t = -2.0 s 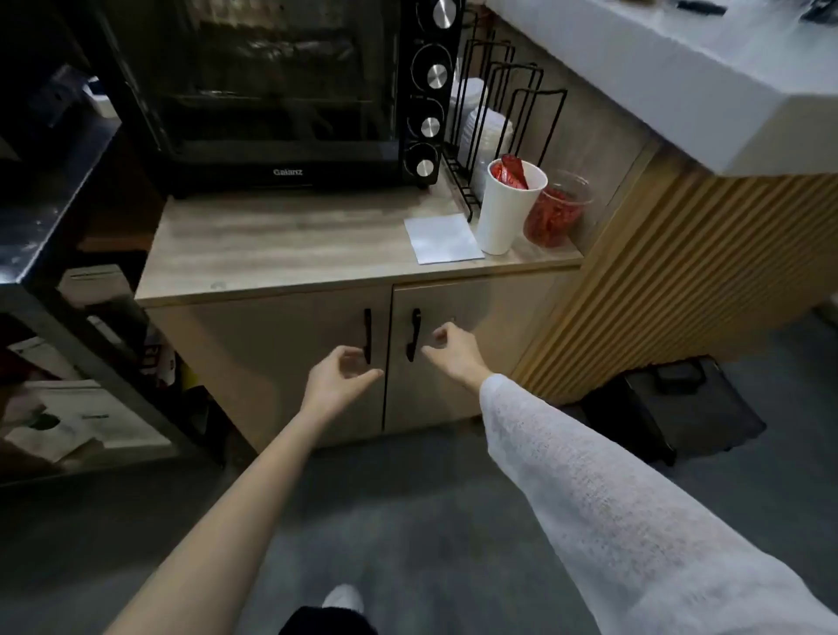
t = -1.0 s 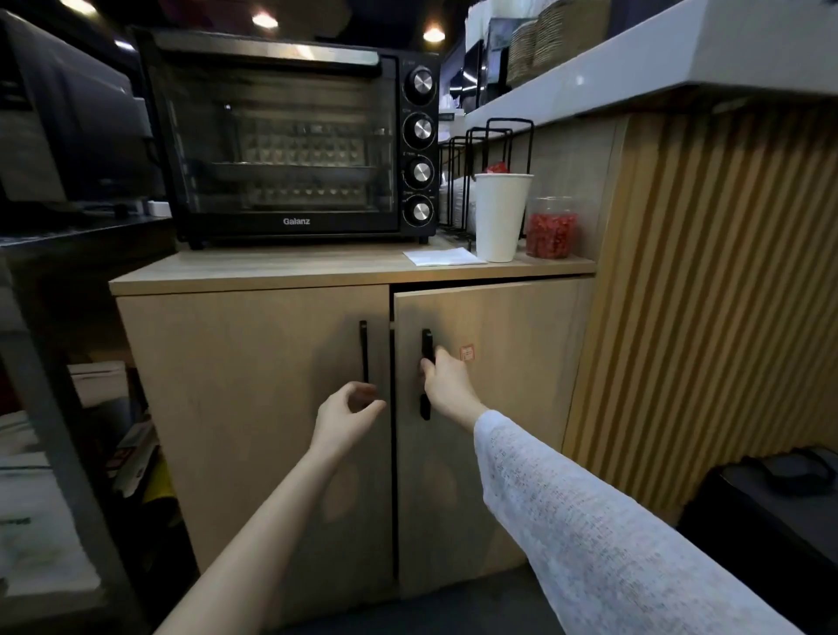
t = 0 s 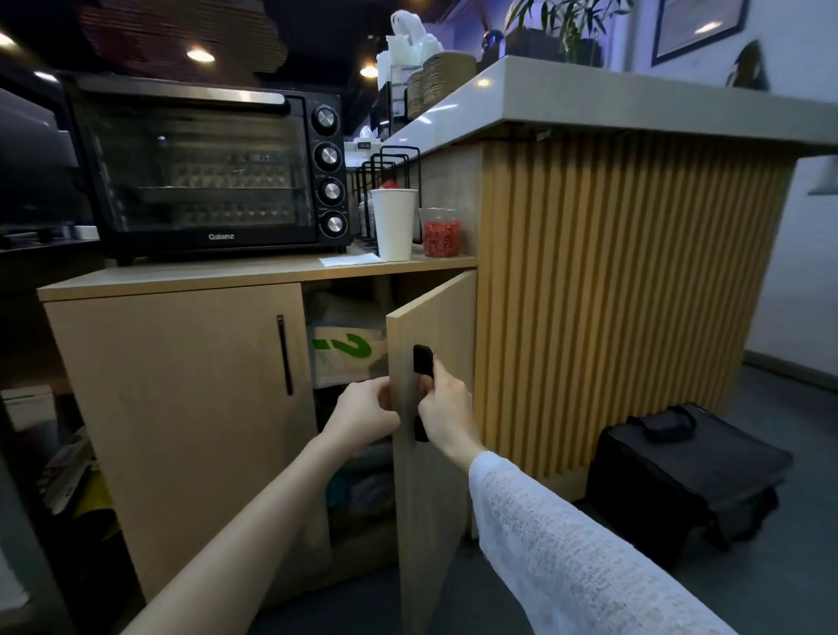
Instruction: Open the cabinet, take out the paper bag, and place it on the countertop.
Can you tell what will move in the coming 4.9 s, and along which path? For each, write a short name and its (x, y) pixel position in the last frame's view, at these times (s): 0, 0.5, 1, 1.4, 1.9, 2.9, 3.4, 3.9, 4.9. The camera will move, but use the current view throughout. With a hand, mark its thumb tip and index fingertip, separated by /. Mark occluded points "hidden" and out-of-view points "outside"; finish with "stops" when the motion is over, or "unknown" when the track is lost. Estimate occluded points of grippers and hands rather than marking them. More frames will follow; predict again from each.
wooden cabinet door with black handle and small sticker: (435, 439) (498, 456) (520, 438) (523, 436) (522, 372) stops
plain wooden cabinet door with black handle: (196, 439) (196, 439) (196, 439) (196, 439) (196, 439) (196, 439) (196, 439) (202, 437) (125, 511)
left hand: (395, 419)/(408, 398) (520, 436)/(525, 412) (542, 455)/(565, 410) (570, 458)/(587, 405) (507, 401)/(511, 373) (275, 361)/(259, 355) (273, 348)/(279, 348) (276, 363)/(274, 363) (45, 498)/(48, 492)
right hand: (428, 384)/(423, 355) (539, 383)/(524, 378) (584, 372)/(566, 373) (603, 366)/(589, 367) (597, 285)/(588, 283) (322, 336)/(326, 326) (299, 338)/(303, 325) (296, 347)/(297, 336) (55, 494)/(62, 449)

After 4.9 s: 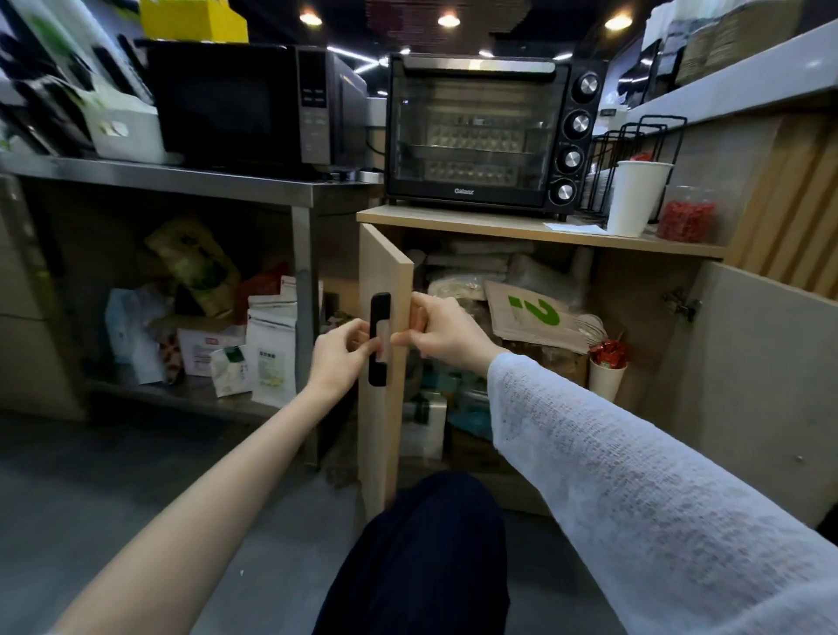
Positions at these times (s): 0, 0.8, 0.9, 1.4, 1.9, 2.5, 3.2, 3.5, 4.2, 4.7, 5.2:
plain wooden cabinet door with black handle: (381, 373) (324, 386) (323, 388) (318, 382) (309, 364) stops
stack of white paper bags with green question mark: (534, 317) (534, 317) (534, 317) (534, 317) (534, 317) (534, 317) (533, 302) (532, 302) (521, 305) (513, 309) (539, 308)
left hand: (373, 340)/(374, 337) (269, 327)/(277, 321) (269, 326)/(279, 320) (291, 353)/(280, 347) (402, 362)/(395, 360) (504, 363)/(489, 351) (519, 317)/(507, 323) (520, 321)/(509, 320) (505, 329)/(503, 319) (485, 339)/(487, 328) (505, 339)/(507, 330)
right hand: (387, 337)/(390, 313) (261, 321)/(284, 308) (262, 320)/(286, 307) (317, 345)/(327, 335) (437, 360)/(448, 355) (522, 348)/(535, 358) (528, 334)/(524, 345) (528, 327)/(523, 337) (532, 327)/(537, 329) (554, 326)/(554, 325) (589, 324)/(592, 329)

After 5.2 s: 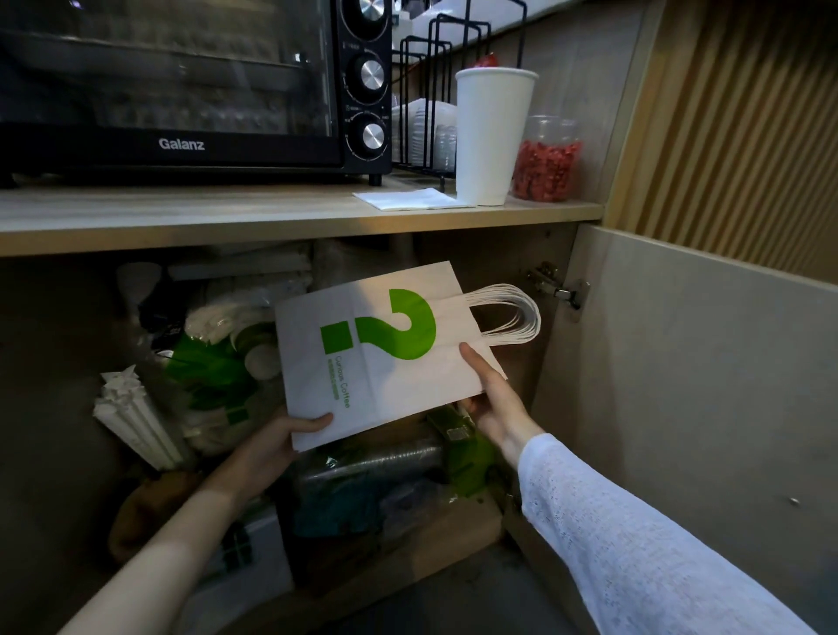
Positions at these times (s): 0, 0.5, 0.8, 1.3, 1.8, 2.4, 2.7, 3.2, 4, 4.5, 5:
stack of white paper bags with green question mark: (382, 351) (390, 383) (393, 387) (406, 420) (420, 486) (467, 274) outside hidden hidden outside outside
left hand: (342, 423)/(339, 394) (321, 378)/(343, 381) (325, 380)/(348, 392) (325, 404)/(329, 415) (308, 480)/(305, 450) (306, 300)/(307, 297) outside/(277, 47) unknown
right hand: (460, 350)/(458, 349) (474, 357)/(471, 351) (471, 352)/(470, 349) (496, 391)/(482, 388) (513, 538)/(472, 482) (655, 375)/(561, 346) outside/(681, 56) unknown

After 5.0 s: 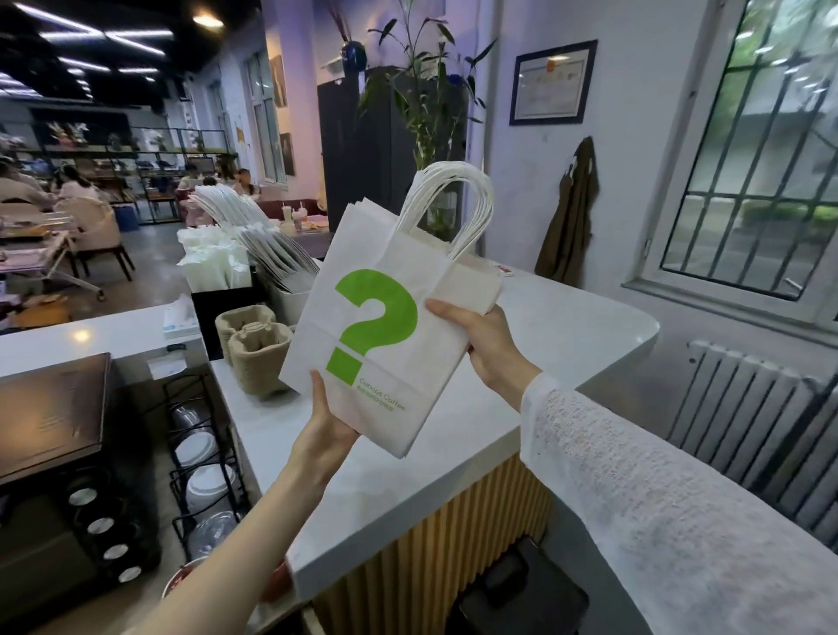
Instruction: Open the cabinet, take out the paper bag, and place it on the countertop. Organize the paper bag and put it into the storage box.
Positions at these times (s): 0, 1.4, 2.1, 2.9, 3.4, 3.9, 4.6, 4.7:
right hand: (431, 304)/(438, 291) (411, 295)/(405, 289) (415, 253)/(412, 259) (412, 258)/(407, 256) (411, 260)/(408, 259) (419, 253)/(410, 269) (416, 326)/(405, 316) (420, 334)/(405, 321)

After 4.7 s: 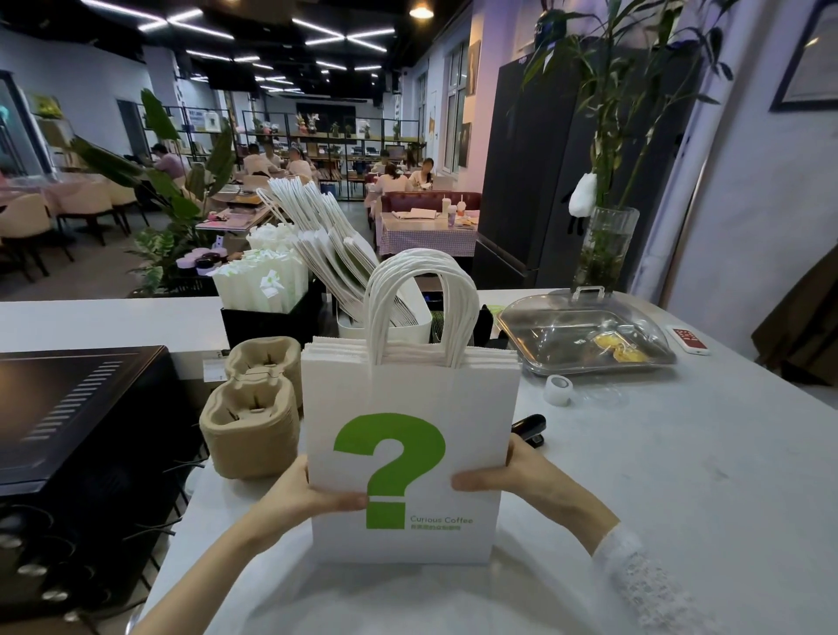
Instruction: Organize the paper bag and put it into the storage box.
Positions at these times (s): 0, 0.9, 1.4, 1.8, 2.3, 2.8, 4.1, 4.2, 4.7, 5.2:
stack of white paper bags with green question mark: (406, 453) (411, 366) (433, 242) (438, 210) (430, 191) (391, 223) (381, 253) (377, 257) (375, 266) (372, 267)
left hand: (367, 509)/(376, 458) (380, 408)/(374, 370) (398, 261)/(384, 240) (399, 230)/(380, 218) (361, 293)/(314, 287) (366, 300)/(326, 295) (362, 290)/(328, 283) stops
right hand: (458, 486)/(443, 447) (456, 394)/(447, 360) (455, 246)/(472, 216) (450, 211)/(465, 189) (432, 203)/(448, 185) (400, 232)/(407, 204) (380, 266)/(382, 246) (379, 266)/(380, 249) (369, 283)/(385, 272) (374, 294)/(392, 273)

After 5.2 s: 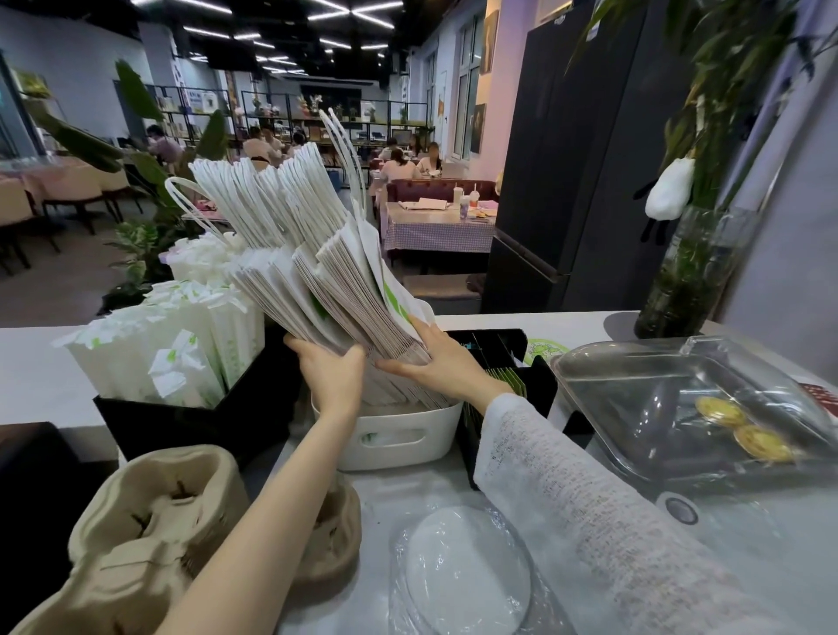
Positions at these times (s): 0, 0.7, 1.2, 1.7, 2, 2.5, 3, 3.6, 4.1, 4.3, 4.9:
left hand: (353, 347)/(297, 332) (351, 342)/(293, 333) (349, 338)/(283, 312) (343, 343)/(271, 328) (354, 342)/(276, 337) (354, 341)/(274, 338) (353, 340)/(274, 338) (352, 342)/(274, 337) (353, 341)/(275, 335) (353, 342)/(275, 336) (348, 348)/(292, 319)
right hand: (373, 359)/(402, 312) (376, 363)/(409, 339) (386, 366)/(405, 316) (407, 397)/(430, 352) (413, 371)/(407, 289) (420, 361)/(397, 312) (414, 374)/(418, 345) (413, 310)/(447, 275) (426, 316)/(414, 297) (430, 327)/(417, 318) (436, 348)/(421, 315)

